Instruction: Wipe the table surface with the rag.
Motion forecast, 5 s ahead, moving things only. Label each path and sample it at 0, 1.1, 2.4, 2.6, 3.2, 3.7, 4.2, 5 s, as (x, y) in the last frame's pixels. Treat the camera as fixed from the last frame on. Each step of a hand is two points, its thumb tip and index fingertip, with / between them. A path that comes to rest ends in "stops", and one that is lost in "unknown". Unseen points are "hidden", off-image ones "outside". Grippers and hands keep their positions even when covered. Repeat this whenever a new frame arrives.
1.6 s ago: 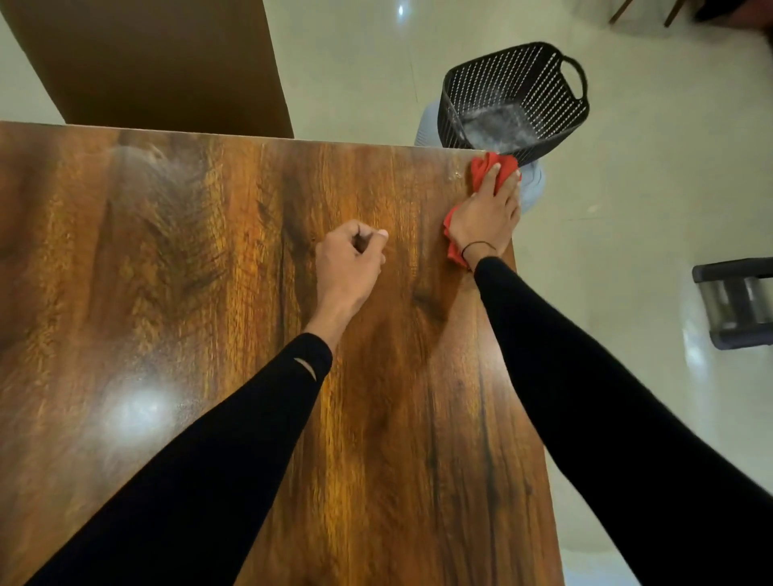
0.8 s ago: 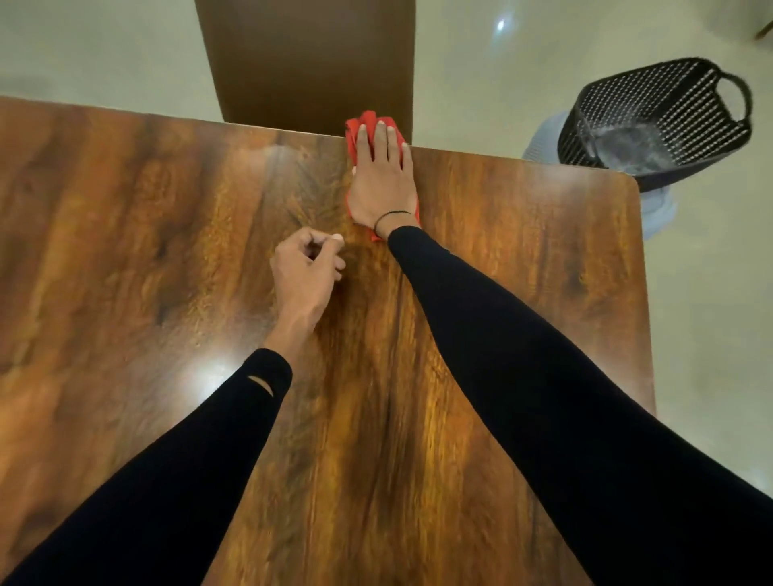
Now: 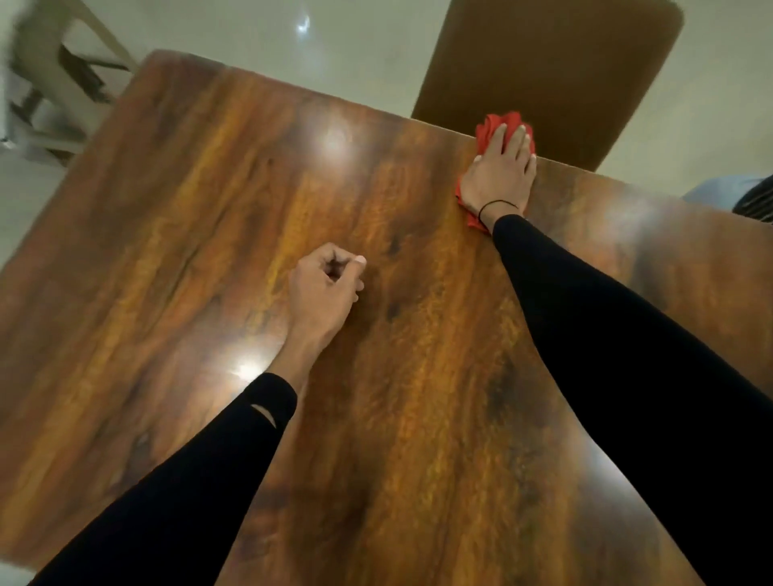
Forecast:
red rag: (496, 163) (178, 80) outside outside outside (129, 292) (73, 494) (272, 201)
left hand: (357, 257)/(358, 272) (90, 200)/(99, 215) outside outside outside outside outside (93, 340)/(67, 326)
right hand: (480, 154)/(508, 122) (155, 81)/(164, 37) outside outside outside (114, 296)/(88, 251) (82, 521)/(15, 481) (265, 204)/(251, 163)

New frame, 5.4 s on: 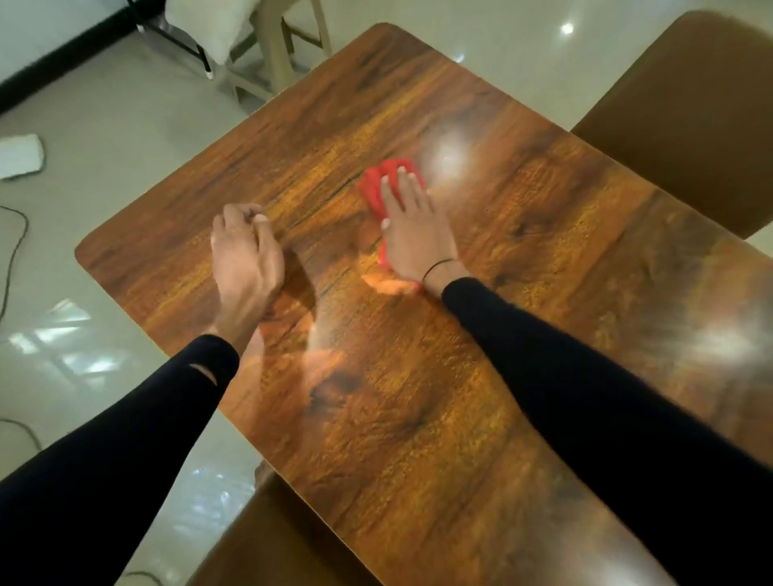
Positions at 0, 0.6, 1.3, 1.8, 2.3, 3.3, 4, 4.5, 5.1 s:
red rag: (396, 211) (373, 406) (512, 249) (393, 497) (629, 262) (639, 572) outside outside outside
left hand: (255, 218)/(258, 216) (280, 301)/(273, 300) (305, 293)/(289, 285) (344, 306)/(333, 297) (461, 339)/(447, 326) (556, 411)/(548, 407) (612, 462)/(611, 457) (694, 521)/(681, 516) outside
right hand: (386, 218)/(392, 171) (383, 421)/(353, 374) (498, 249)/(519, 211) (400, 529)/(368, 474) (628, 271)/(623, 230) outside/(621, 554) (772, 459)/outside outside outside

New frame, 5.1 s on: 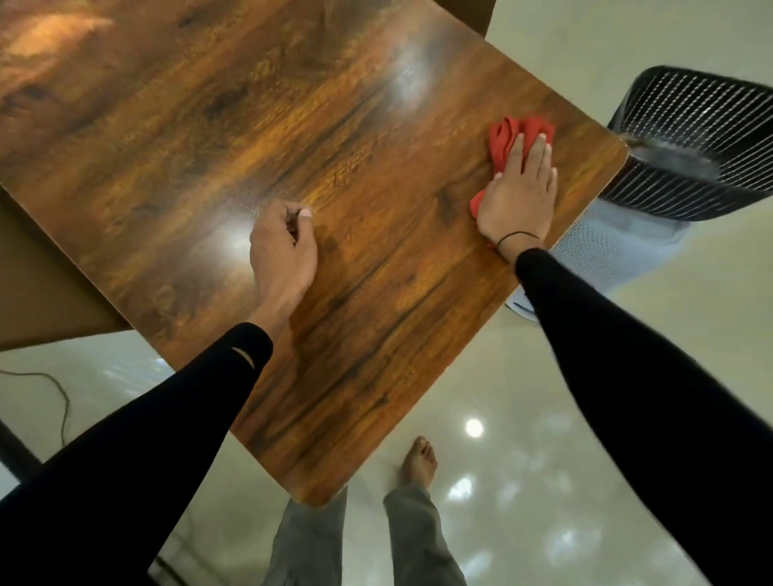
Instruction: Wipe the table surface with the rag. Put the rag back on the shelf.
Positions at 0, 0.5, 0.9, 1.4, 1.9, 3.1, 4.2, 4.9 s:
red rag: (515, 163) (368, 302) (382, 321) (490, 178) (591, 103) (440, 206) outside outside
left hand: (302, 210)/(307, 218) (295, 222)/(302, 228) (325, 250)/(322, 245) (400, 219)/(389, 214) (477, 157)/(469, 151) (477, 190)/(397, 197) outside outside
right hand: (498, 173)/(525, 133) (356, 328)/(354, 275) (394, 340)/(365, 299) (501, 194)/(478, 155) (608, 100)/(610, 88) (443, 176)/(412, 183) outside outside

